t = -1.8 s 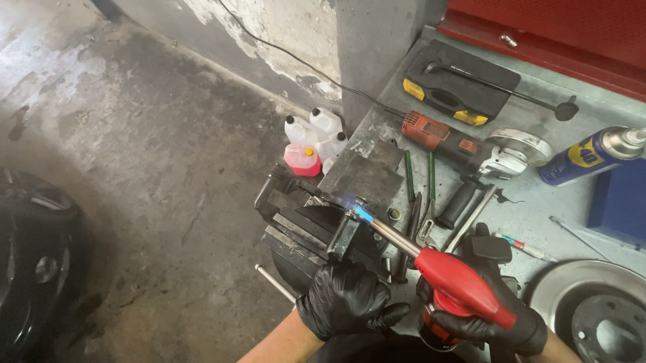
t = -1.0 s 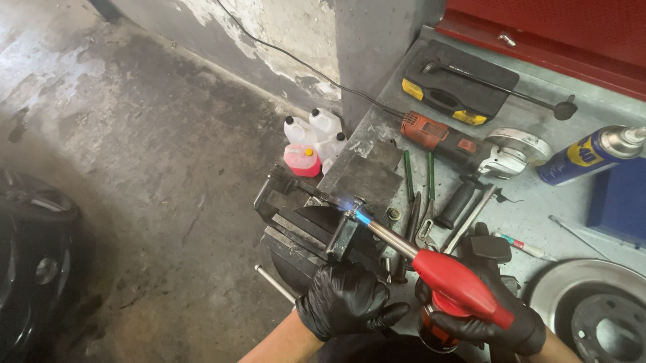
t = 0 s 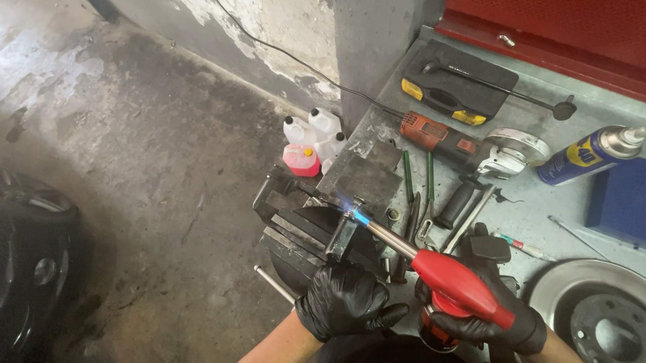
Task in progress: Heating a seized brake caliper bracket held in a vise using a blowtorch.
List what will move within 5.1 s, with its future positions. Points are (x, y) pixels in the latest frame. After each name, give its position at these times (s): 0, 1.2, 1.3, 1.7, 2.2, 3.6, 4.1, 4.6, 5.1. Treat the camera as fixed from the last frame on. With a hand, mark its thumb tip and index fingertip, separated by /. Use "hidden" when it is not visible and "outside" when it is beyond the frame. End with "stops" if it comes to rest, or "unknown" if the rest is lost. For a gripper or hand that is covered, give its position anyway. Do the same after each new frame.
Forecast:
left hand: (401, 309)/(376, 295) (401, 310)/(386, 287) (401, 310)/(384, 287) (401, 310)/(373, 297) (401, 310)/(378, 295) (370, 277)/(358, 263) (352, 235)/(342, 225) (347, 225)/(345, 231) (345, 226)/(344, 231)

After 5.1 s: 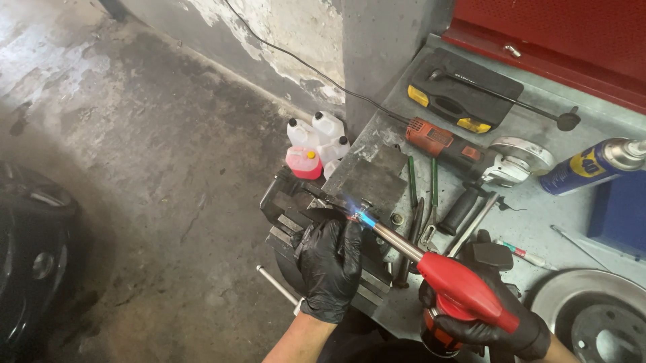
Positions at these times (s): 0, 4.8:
left hand: (354, 226)/(351, 232) (329, 340)/(341, 356)

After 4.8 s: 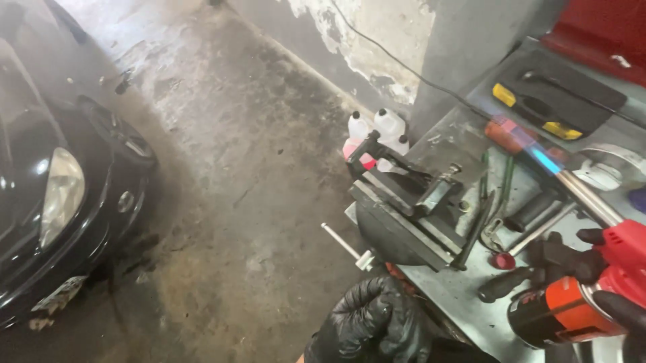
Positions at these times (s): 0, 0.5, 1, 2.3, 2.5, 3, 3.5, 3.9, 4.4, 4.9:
red blowtorch with orange gas canister: hidden hidden (584, 296) (530, 296) (530, 295) (519, 290) (518, 287) stops
left hand: (383, 301)/(391, 320) (418, 315)/(430, 325) (378, 305)/(382, 307) (337, 260)/(351, 256) (337, 255)/(344, 258) (419, 211)/(407, 202) (418, 212)/(401, 220) (418, 213)/(403, 219) (428, 221)/(405, 211) (422, 220)/(402, 216)

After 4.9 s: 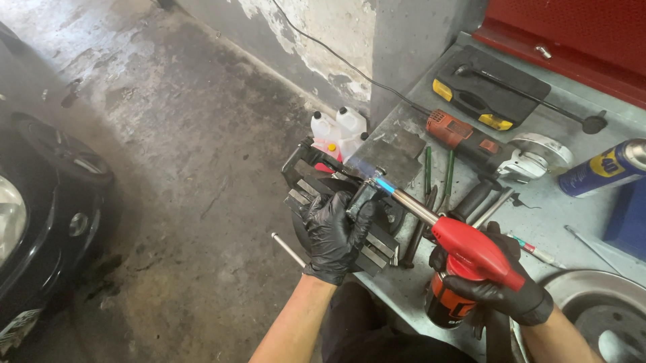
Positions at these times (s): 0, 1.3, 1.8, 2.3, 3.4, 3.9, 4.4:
right hand: (447, 282)/(444, 238) (457, 258)/(437, 237) (460, 255)/(437, 237) (442, 283)/(434, 236) (442, 281)/(436, 235) (445, 280)/(439, 236) (448, 273)/(439, 236)

